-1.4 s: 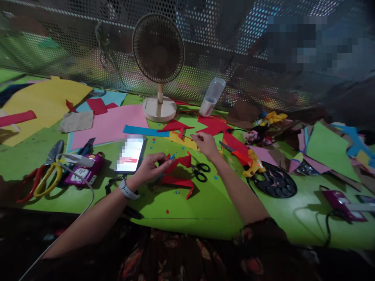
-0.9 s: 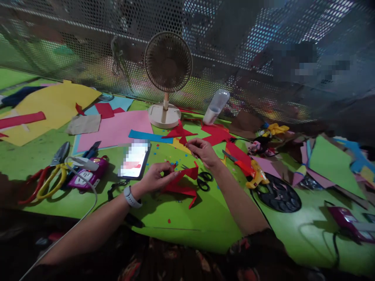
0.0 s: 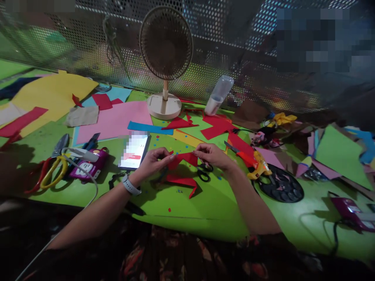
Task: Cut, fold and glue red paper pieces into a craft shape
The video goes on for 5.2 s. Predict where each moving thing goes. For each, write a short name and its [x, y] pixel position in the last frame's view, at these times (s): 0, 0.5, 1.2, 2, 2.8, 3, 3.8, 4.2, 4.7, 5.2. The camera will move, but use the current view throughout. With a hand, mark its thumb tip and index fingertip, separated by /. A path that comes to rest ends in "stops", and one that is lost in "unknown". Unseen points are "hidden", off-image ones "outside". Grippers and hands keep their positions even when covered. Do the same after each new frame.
red zigzag-cut paper piece: [185, 158] [186, 143] [182, 149] [175, 153] [174, 151] [174, 149] [173, 144] [173, 144] [168, 141] [166, 139]
left hand: [174, 157]/[168, 162] [161, 138]/[169, 150] [165, 143]/[164, 145] [171, 151]/[172, 153] [170, 148]/[171, 151] [171, 149]/[173, 151] [176, 155]/[178, 155] [175, 157]/[179, 155] [171, 152]/[176, 154] [171, 149]/[175, 151]
right hand: [192, 153]/[196, 157] [197, 143]/[200, 149] [194, 148]/[198, 155] [182, 159]/[183, 168] [180, 157]/[181, 156] [182, 154]/[184, 156] [180, 156]/[179, 158] [179, 153]/[183, 155] [175, 152]/[179, 154] [173, 147]/[176, 151]

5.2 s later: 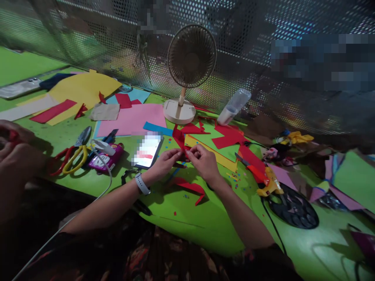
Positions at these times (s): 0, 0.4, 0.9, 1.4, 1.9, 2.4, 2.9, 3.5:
right hand: [186, 151]/[189, 155] [188, 158]/[186, 156] [186, 157]/[187, 161] [186, 155]/[187, 159] [185, 157]/[188, 161] [186, 157]/[188, 161] [188, 155]/[191, 155] [185, 156]/[184, 157]

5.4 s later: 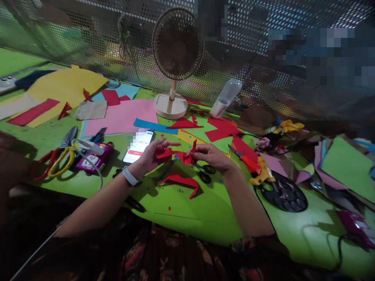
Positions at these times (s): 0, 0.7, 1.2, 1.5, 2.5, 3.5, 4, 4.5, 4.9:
red zigzag-cut paper piece: [182, 156] [195, 142] [170, 142] [171, 142] [169, 140] [172, 139] stops
left hand: [167, 142]/[176, 145] [163, 137]/[171, 143] [171, 142]/[178, 144] [172, 143]/[177, 145] [174, 146]/[174, 147] [172, 148]/[172, 146] [173, 149]/[173, 146] [175, 152]/[174, 148] [176, 152]/[174, 149]
right hand: [191, 155]/[188, 157] [197, 139]/[194, 141] [179, 160]/[174, 155] [179, 158]/[176, 156] [177, 151]/[176, 155] [176, 152]/[178, 158] stops

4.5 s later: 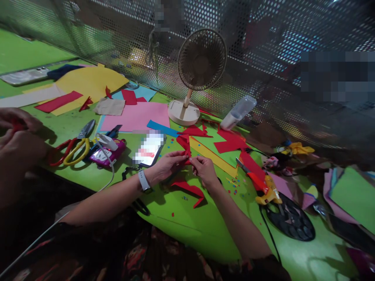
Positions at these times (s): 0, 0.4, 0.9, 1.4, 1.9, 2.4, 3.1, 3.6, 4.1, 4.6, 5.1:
red zigzag-cut paper piece: [186, 146] [184, 147] [182, 147] [183, 147] [185, 152] [197, 151] [190, 144] [193, 141] [192, 141] [190, 148] [191, 151]
left hand: [185, 158]/[185, 153] [186, 158]/[185, 154] [186, 155]/[184, 152] [187, 157]/[187, 154] [188, 158]/[187, 156] [186, 153]/[186, 142] [176, 141]/[174, 134] [176, 143]/[174, 133] [176, 142]/[173, 131] [183, 148]/[185, 137] [184, 148]/[186, 143]
right hand: [189, 158]/[190, 164] [188, 158]/[189, 166] [191, 155]/[192, 161] [185, 160]/[185, 166] [197, 153]/[196, 166] [204, 151]/[205, 157] [199, 150]/[199, 149] [207, 148]/[214, 139] [206, 152]/[211, 143] [197, 145]/[196, 144] [189, 145]/[188, 143]

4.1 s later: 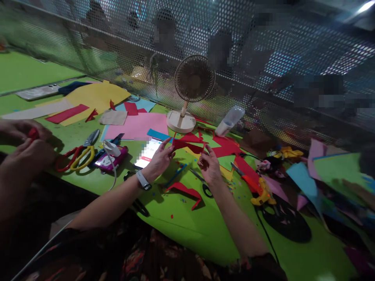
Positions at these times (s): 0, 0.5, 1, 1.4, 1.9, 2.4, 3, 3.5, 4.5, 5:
red zigzag-cut paper piece: [189, 146] [187, 152] [187, 155] [188, 160] [190, 161] [185, 146] [186, 148] [177, 149] [177, 143] [168, 138]
left hand: [174, 147]/[171, 137] [180, 152]/[182, 143] [181, 152]/[183, 147] [183, 155]/[186, 151] [185, 157]/[186, 159] [172, 144]/[171, 143] [174, 145]/[175, 146] [188, 160]/[188, 160] [185, 159]/[186, 155] [190, 175]/[194, 176]
right hand: [201, 155]/[206, 147] [192, 149]/[191, 148] [186, 150]/[184, 148] [187, 150]/[186, 149] [187, 151]/[188, 155] [203, 143]/[201, 145] [194, 149]/[196, 150] [187, 153]/[187, 150] [183, 145]/[186, 147] [169, 142]/[174, 145]

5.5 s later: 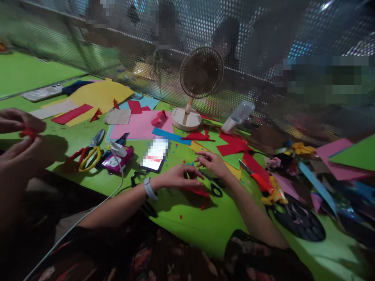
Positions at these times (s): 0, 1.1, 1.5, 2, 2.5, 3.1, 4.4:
red scalloped paper strip: [197, 191] [202, 166] [207, 163] [203, 174] [198, 161] [200, 169] [194, 148]
left hand: [201, 184]/[203, 180] [190, 165]/[193, 159] [193, 169]/[195, 153] [198, 172]/[201, 169] [192, 160]/[192, 156] [192, 162]/[191, 162] [193, 183]/[194, 184]
right hand: [197, 158]/[195, 155] [212, 177]/[207, 169] [221, 173]/[220, 162] [211, 169]/[209, 158] [209, 167]/[207, 164] [209, 167]/[206, 167] [246, 191]/[242, 187]

